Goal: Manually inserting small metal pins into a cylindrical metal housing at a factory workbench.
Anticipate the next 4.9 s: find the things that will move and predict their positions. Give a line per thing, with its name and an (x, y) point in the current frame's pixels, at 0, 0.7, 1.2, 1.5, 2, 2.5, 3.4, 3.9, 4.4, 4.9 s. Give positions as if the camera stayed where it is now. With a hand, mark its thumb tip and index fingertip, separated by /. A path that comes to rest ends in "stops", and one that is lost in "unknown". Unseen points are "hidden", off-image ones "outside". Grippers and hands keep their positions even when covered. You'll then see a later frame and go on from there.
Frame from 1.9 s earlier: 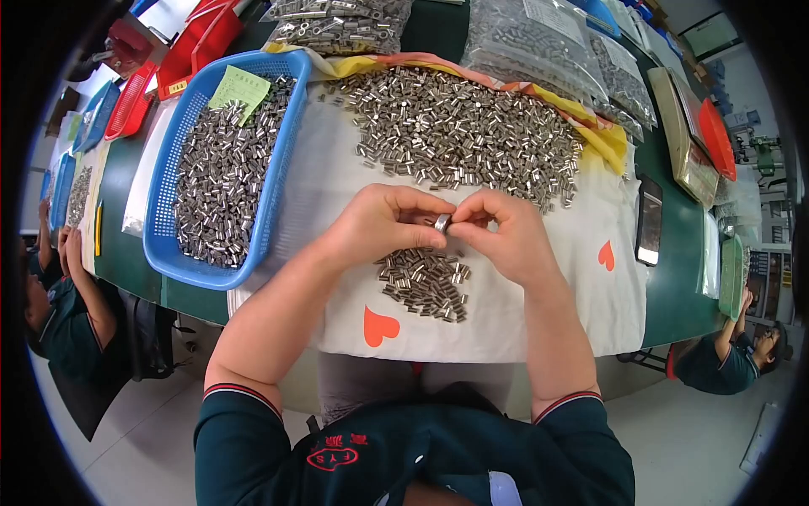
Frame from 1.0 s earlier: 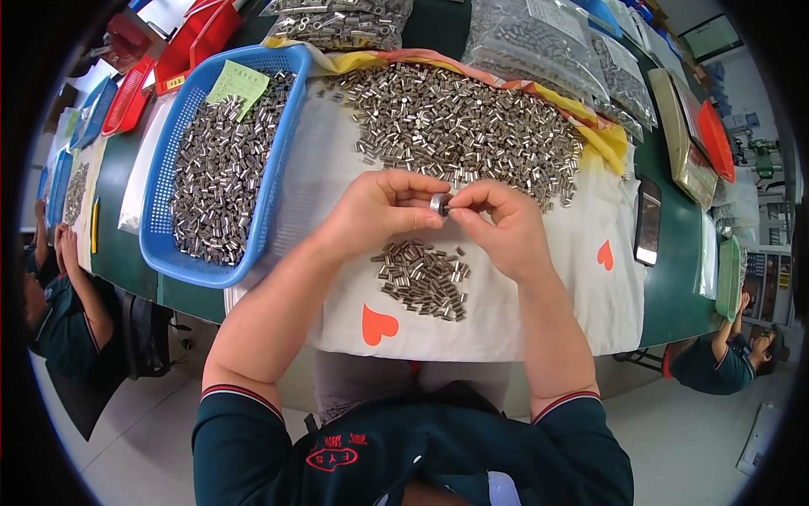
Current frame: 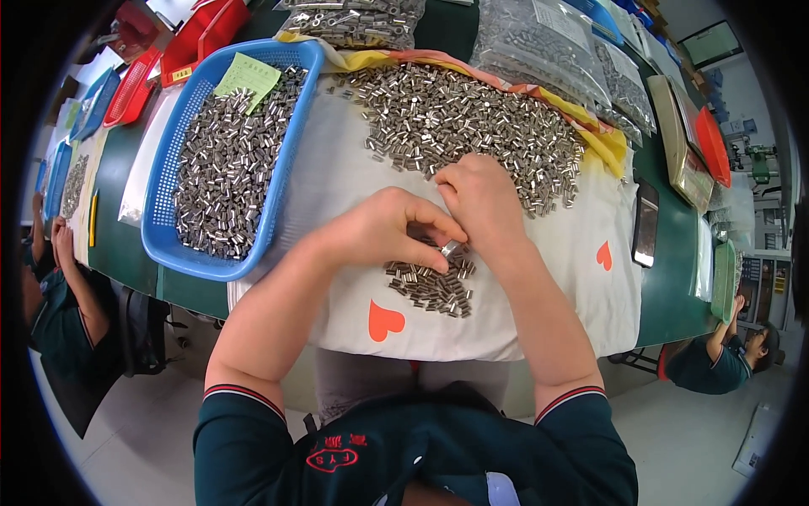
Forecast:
round metal ring housing: (450, 249) (442, 196) (441, 193) (440, 195) (439, 203) (446, 236) (442, 199) (439, 200) (453, 250) (441, 203)
left hand: (438, 270)/(454, 240) (438, 210)/(446, 184) (438, 208)/(446, 181) (438, 209)/(447, 180) (438, 216)/(442, 189) (443, 254)/(451, 224) (439, 213)/(447, 186) (438, 215)/(441, 190) (442, 270)/(454, 241) (440, 222)/(451, 197)
right hand: (444, 188)/(445, 178) (459, 205)/(459, 198) (462, 200)/(464, 194) (461, 205)/(463, 197) (455, 210)/(458, 205) (480, 206)/(481, 196) (462, 209)/(460, 202) (455, 210)/(459, 208) (469, 200)/(472, 192) (470, 194)/(469, 191)

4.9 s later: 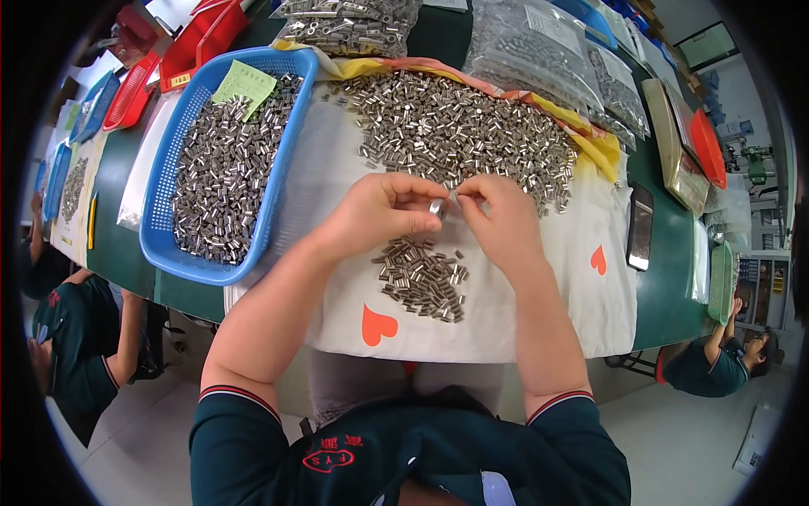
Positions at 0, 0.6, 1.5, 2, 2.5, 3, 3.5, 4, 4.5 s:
round metal ring housing: (437, 207) (441, 212) (437, 204) (437, 202) (445, 232) (437, 199) (435, 200) (449, 256) (437, 199)
left hand: (437, 226)/(448, 202) (437, 223)/(445, 196) (435, 218)/(444, 194) (435, 216)/(441, 192) (442, 251)/(450, 223) (437, 212)/(443, 187) (436, 216)/(438, 190) (439, 275)/(451, 245) (434, 211)/(442, 185)
right hand: (467, 199)/(465, 195) (456, 216)/(461, 205) (462, 200)/(462, 194) (453, 212)/(452, 204) (472, 204)/(475, 197) (468, 202)/(467, 195) (452, 212)/(452, 205) (456, 195)/(460, 189) (459, 205)/(456, 195)

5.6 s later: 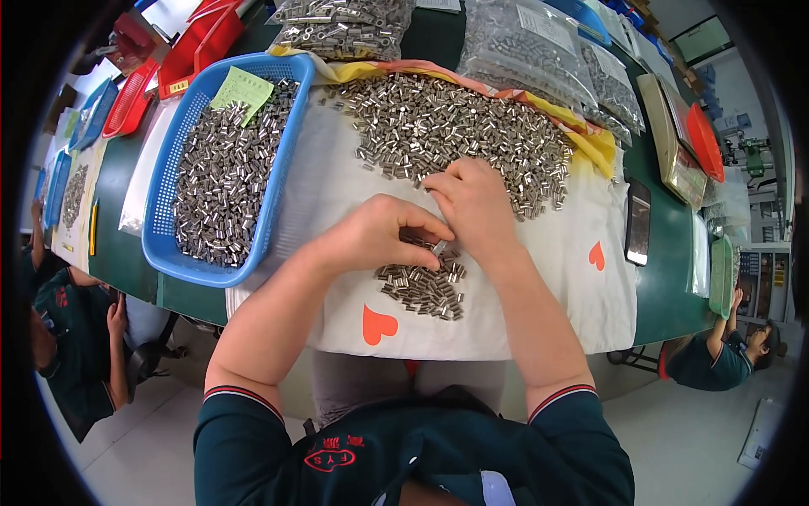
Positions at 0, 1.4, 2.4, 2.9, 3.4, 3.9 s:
round metal ring housing: (439, 248) (439, 250) (428, 197) (438, 238) (429, 231) (396, 204)
left hand: (434, 266)/(445, 236) (435, 270)/(444, 241) (425, 213)/(431, 188) (436, 250)/(445, 223) (421, 251)/(437, 222) (387, 209)/(398, 184)
right hand: (439, 192)/(432, 185) (445, 198)/(446, 188) (442, 210)/(442, 200) (458, 217)/(459, 208) (447, 198)/(438, 187) (413, 284)/(393, 252)

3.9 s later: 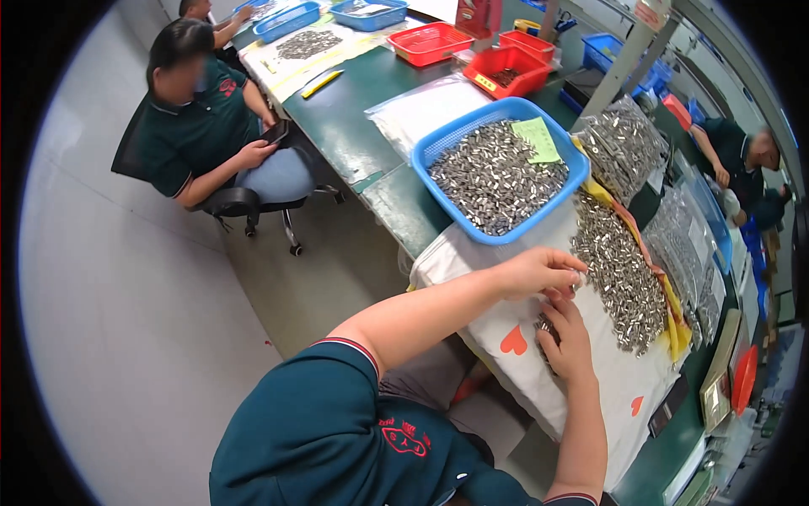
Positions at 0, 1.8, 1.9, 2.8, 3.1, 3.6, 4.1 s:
round metal ring housing: (578, 280) (538, 287) (538, 287) (533, 280) (534, 283) (533, 287) (565, 313)
handful of small metal pins: hidden (550, 329) (549, 329) (569, 224) (499, 165) hidden hidden
left hand: (575, 278)/(584, 270) (533, 277)/(541, 271) (533, 277)/(541, 271) (529, 277)/(539, 272) (531, 283)/(540, 279) (532, 282)/(540, 277) (562, 296)/(570, 291)
right hand: (541, 334)/(546, 306) (541, 329)/(550, 326) (542, 328)/(550, 325) (560, 190)/(556, 203) (496, 153)/(493, 161) (611, 273)/(598, 265) (577, 325)/(568, 313)

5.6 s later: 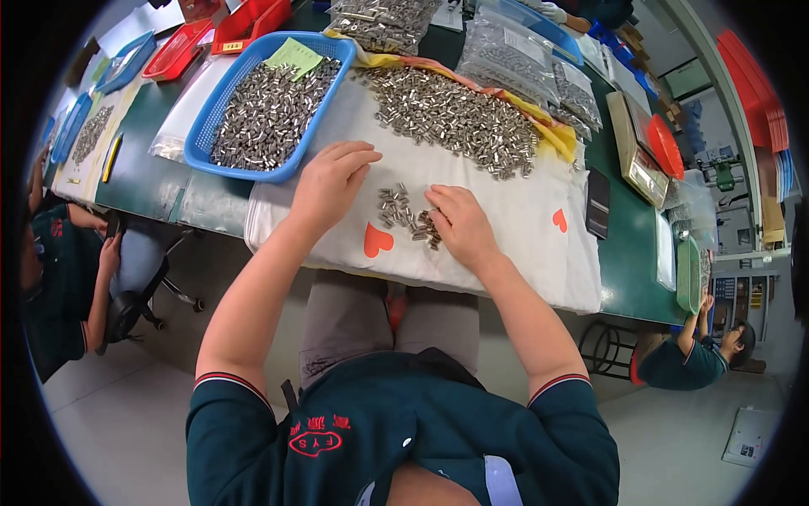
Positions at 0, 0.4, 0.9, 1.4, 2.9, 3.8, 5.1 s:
handful of small metal pins: (427, 228) (425, 230) (443, 234) (439, 236) (442, 233) (439, 243) (450, 253)
left hand: (365, 169)/(374, 161) (396, 283)/(409, 276) (418, 298)/(429, 295) (422, 284)/(435, 289) (435, 283)/(447, 289) (445, 277)/(462, 286) (448, 272)/(472, 283)
right hand: (432, 217)/(431, 197) (413, 237)/(418, 213) (448, 224)/(449, 210) (430, 242)/(431, 224) (435, 238)/(440, 219) (449, 244)/(451, 229) (457, 256)/(459, 245)

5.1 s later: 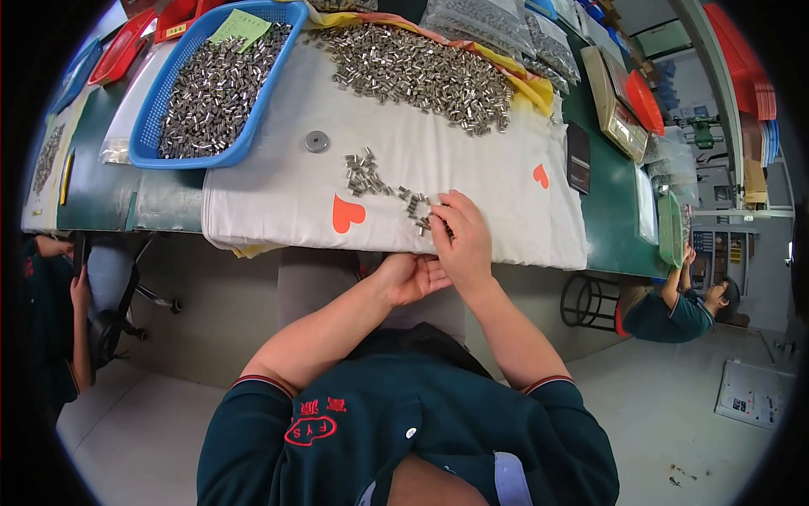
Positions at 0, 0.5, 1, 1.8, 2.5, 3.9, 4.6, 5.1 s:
handful of small metal pins: (427, 218) (426, 243) (428, 261) (410, 267) (414, 266) (205, 51) hidden hidden
small cluster of metal pins: (364, 173) (364, 173) (364, 173) (364, 173) (364, 173) (359, 174) (389, 198) (393, 197)
left hand: (426, 237)/(452, 246) (427, 242)/(448, 238) (426, 237)/(450, 242) (411, 231)/(434, 237) (416, 235)/(438, 244) (208, 51)/(212, 52) (375, 288)/(388, 284) (389, 248)/(411, 254)
right hand: (436, 220)/(437, 208) (435, 247)/(434, 236) (422, 290)/(420, 277) (406, 219)/(408, 209) (417, 290)/(414, 279) (373, 179)/(368, 159) (408, 198)/(408, 179) (381, 202)/(386, 184)

